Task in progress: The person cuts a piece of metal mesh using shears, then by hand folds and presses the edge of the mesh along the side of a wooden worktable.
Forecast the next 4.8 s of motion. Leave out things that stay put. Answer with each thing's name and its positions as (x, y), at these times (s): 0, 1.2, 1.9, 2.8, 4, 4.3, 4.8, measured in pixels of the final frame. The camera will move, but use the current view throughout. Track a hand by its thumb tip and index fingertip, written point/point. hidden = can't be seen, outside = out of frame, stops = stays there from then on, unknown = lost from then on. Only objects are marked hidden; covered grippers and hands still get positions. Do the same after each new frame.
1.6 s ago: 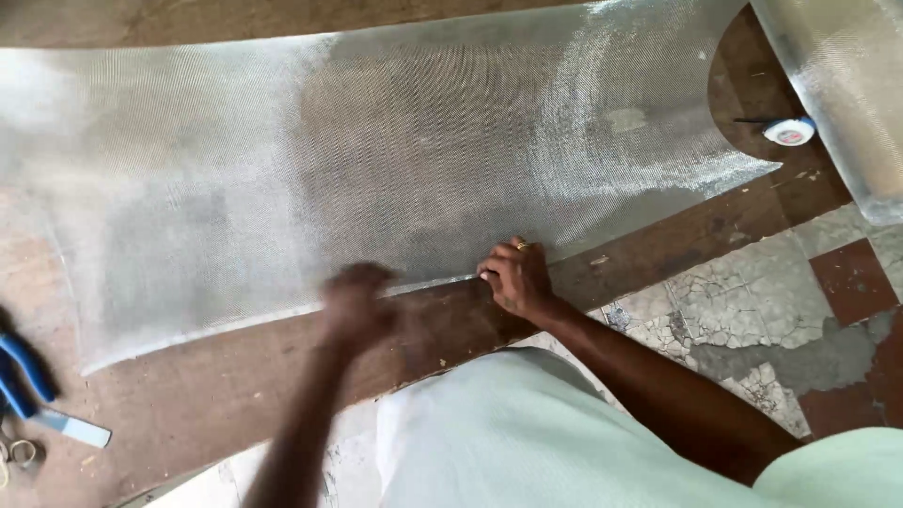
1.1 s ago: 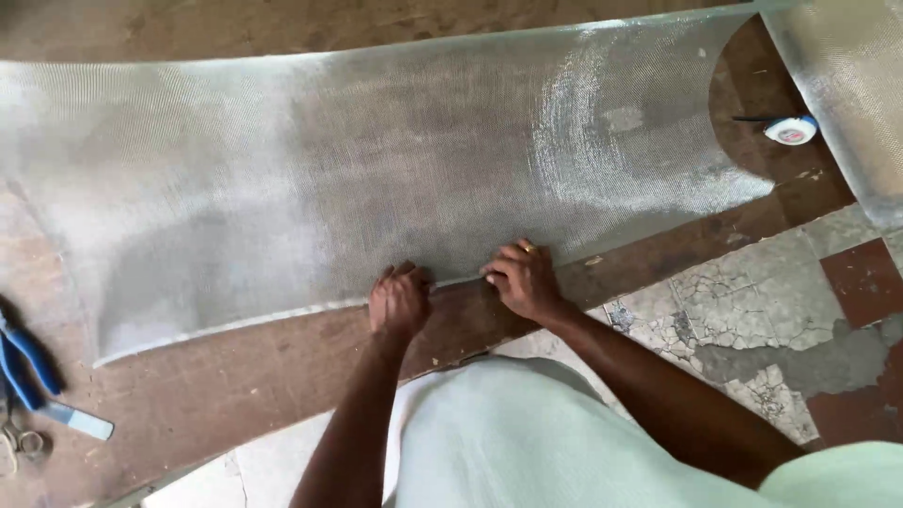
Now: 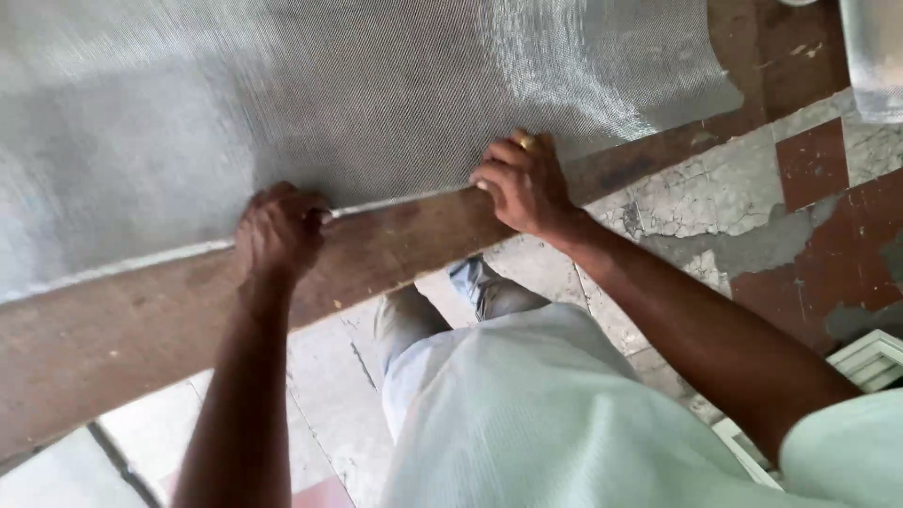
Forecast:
cut sheet of metal mesh: (282, 92) (266, 51) (285, 57) (306, 62) (333, 60) (340, 54) (379, 21)
left hand: (316, 212)/(324, 212) (304, 214)/(313, 217) (304, 211)/(313, 211) (301, 211)/(307, 212) (296, 210)/(305, 210) (298, 209)/(305, 208) (303, 118)/(247, 83)
right hand: (483, 181)/(479, 182) (540, 178)/(532, 172) (579, 174)/(574, 171) (627, 175)/(620, 173) (677, 176)/(675, 165) (681, 175)/(678, 168) (610, 209)/(615, 195)

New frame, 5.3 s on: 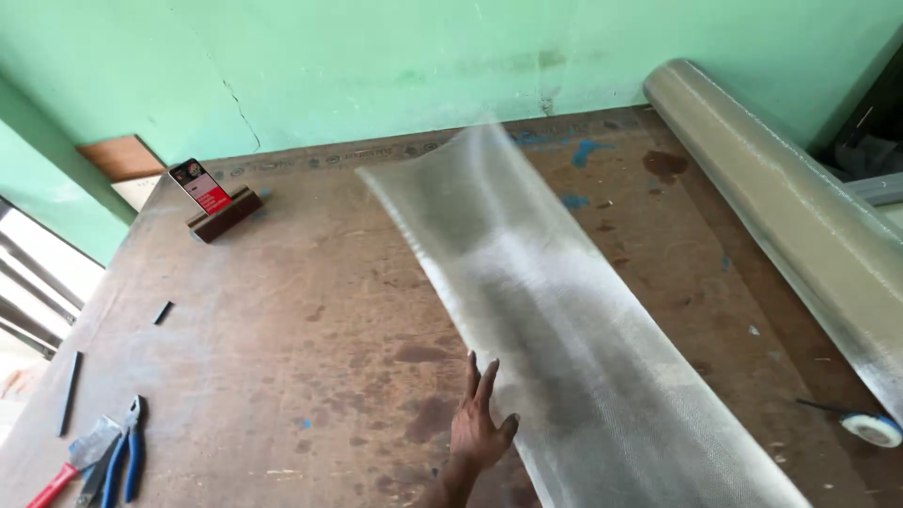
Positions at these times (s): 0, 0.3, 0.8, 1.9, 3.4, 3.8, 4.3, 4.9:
cut sheet of metal mesh: (571, 346) (553, 289) (535, 352) (543, 356) (554, 349) (539, 343) (557, 346) (557, 358)
left hand: (511, 422)/(493, 359) (474, 476)/(488, 440) outside/(473, 506) outside outside outside outside outside
right hand: (604, 481)/(613, 459) (483, 500)/(493, 463) outside/(475, 501) outside outside outside outside outside

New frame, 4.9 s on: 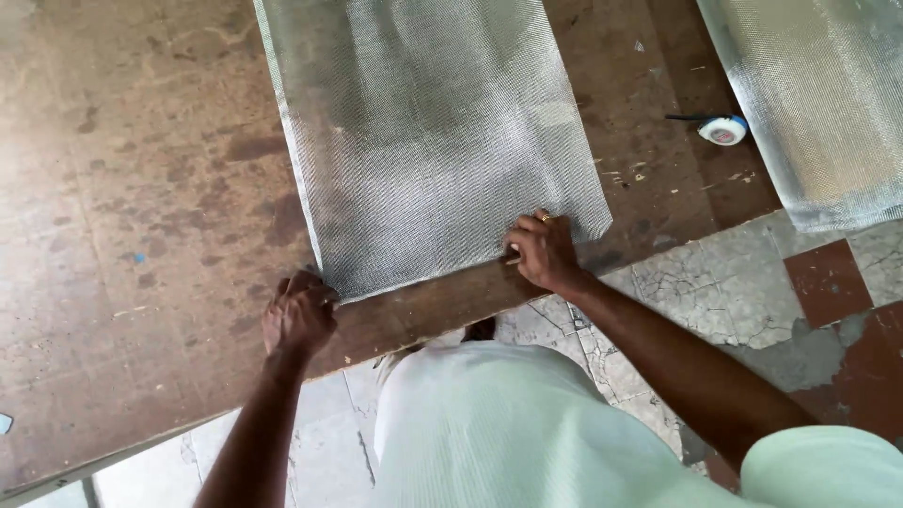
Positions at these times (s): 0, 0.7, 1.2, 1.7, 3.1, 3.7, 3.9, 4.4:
cut sheet of metal mesh: (416, 99) (415, 104) (409, 91) (403, 95) (155, 172) (204, 150) (231, 165) (231, 146)
left hand: (326, 307)/(334, 302) (319, 308)/(325, 302) (319, 308)/(327, 299) (320, 308)/(326, 303) (200, 395)/(169, 367) (228, 379)/(170, 349) (228, 391)/(188, 349) (185, 400)/(174, 389)
right hand: (521, 249)/(512, 249) (546, 245)/(537, 242) (570, 237)/(558, 236) (586, 234)/(574, 228) (262, 384)/(228, 368) (268, 364)/(237, 304) (259, 370)/(236, 314) (202, 385)/(191, 377)

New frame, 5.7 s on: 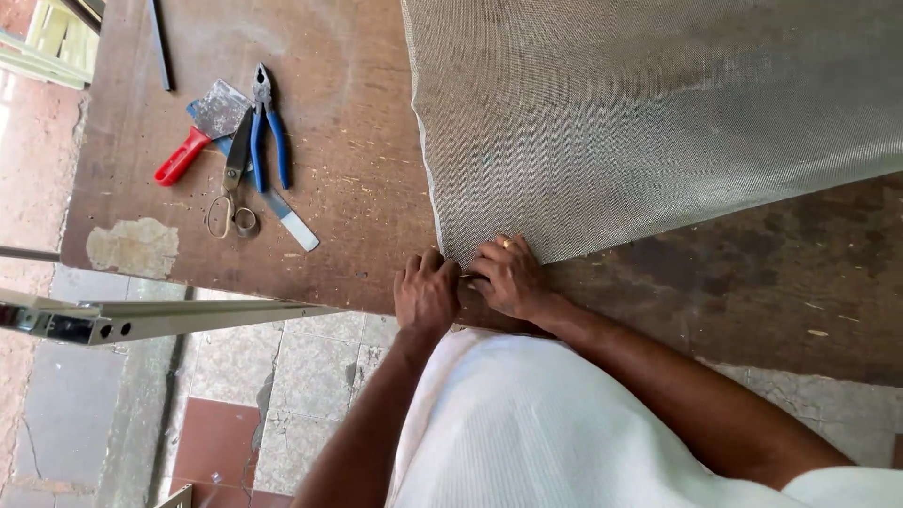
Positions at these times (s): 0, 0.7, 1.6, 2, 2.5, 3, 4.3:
cut sheet of metal mesh: (684, 92) (684, 94) (682, 96) (680, 96) (651, 101) (624, 108) (601, 123)
left hand: (450, 279)/(452, 274) (447, 275)/(452, 275) (438, 276)/(442, 273) (437, 277)/(440, 272) (435, 270)/(441, 246) (465, 258)/(473, 256) (455, 256)/(465, 254)
right hand: (476, 282)/(475, 272) (510, 260)/(503, 262) (560, 249)/(553, 249) (574, 247)/(569, 244) (537, 250)/(536, 250) (515, 259)/(514, 258) (578, 252)/(575, 253)

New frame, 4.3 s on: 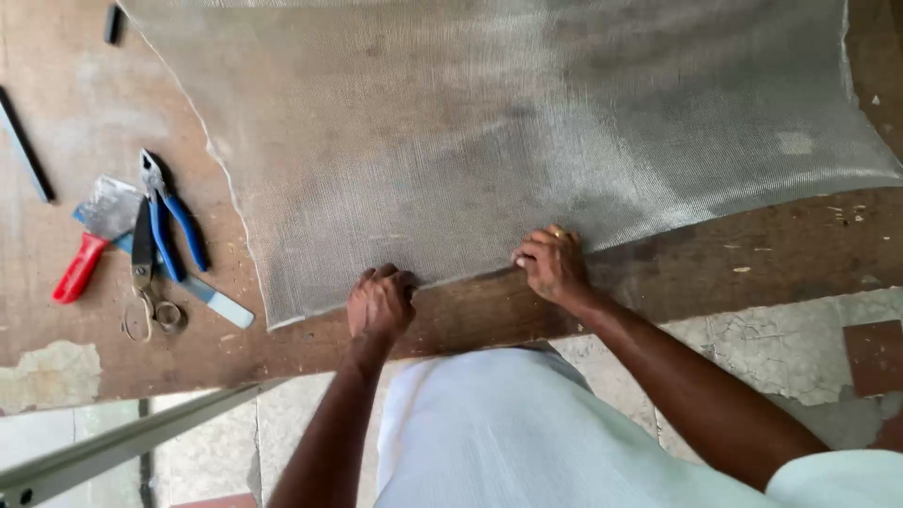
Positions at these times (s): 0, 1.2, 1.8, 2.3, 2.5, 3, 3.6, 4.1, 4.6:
cut sheet of metal mesh: (515, 134) (514, 141) (515, 140) (540, 143) (544, 149) (557, 158) (564, 161) (609, 145) (623, 143)
left hand: (404, 290)/(414, 286) (383, 279)/(391, 280) (374, 270)/(384, 273) (379, 272)/(391, 275) (377, 278)/(390, 277) (379, 278)/(391, 278) (392, 286)/(401, 281) (571, 288)/(570, 266) (667, 276)/(670, 267)
right hand: (522, 259)/(519, 260) (567, 263)/(565, 265) (598, 262)/(592, 261) (628, 276)/(624, 269) (638, 272)/(630, 273) (677, 283)/(672, 281) (727, 281)/(724, 277) (711, 279)/(706, 278) (722, 284)/(723, 272)

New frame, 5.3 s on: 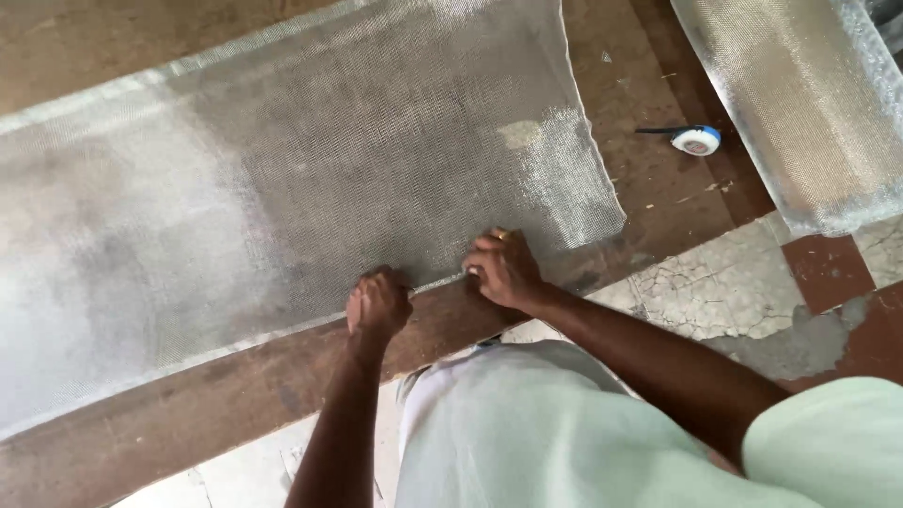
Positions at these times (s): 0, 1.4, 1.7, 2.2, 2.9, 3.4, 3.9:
cut sheet of metal mesh: (268, 190) (282, 182) (287, 184) (284, 184) (288, 180) stops
right hand: (475, 271)/(470, 270) (547, 259)/(541, 256) (560, 256)/(553, 251) (582, 244)/(573, 245) (597, 239)/(592, 238) (602, 239)/(601, 233) (608, 236)/(606, 232)

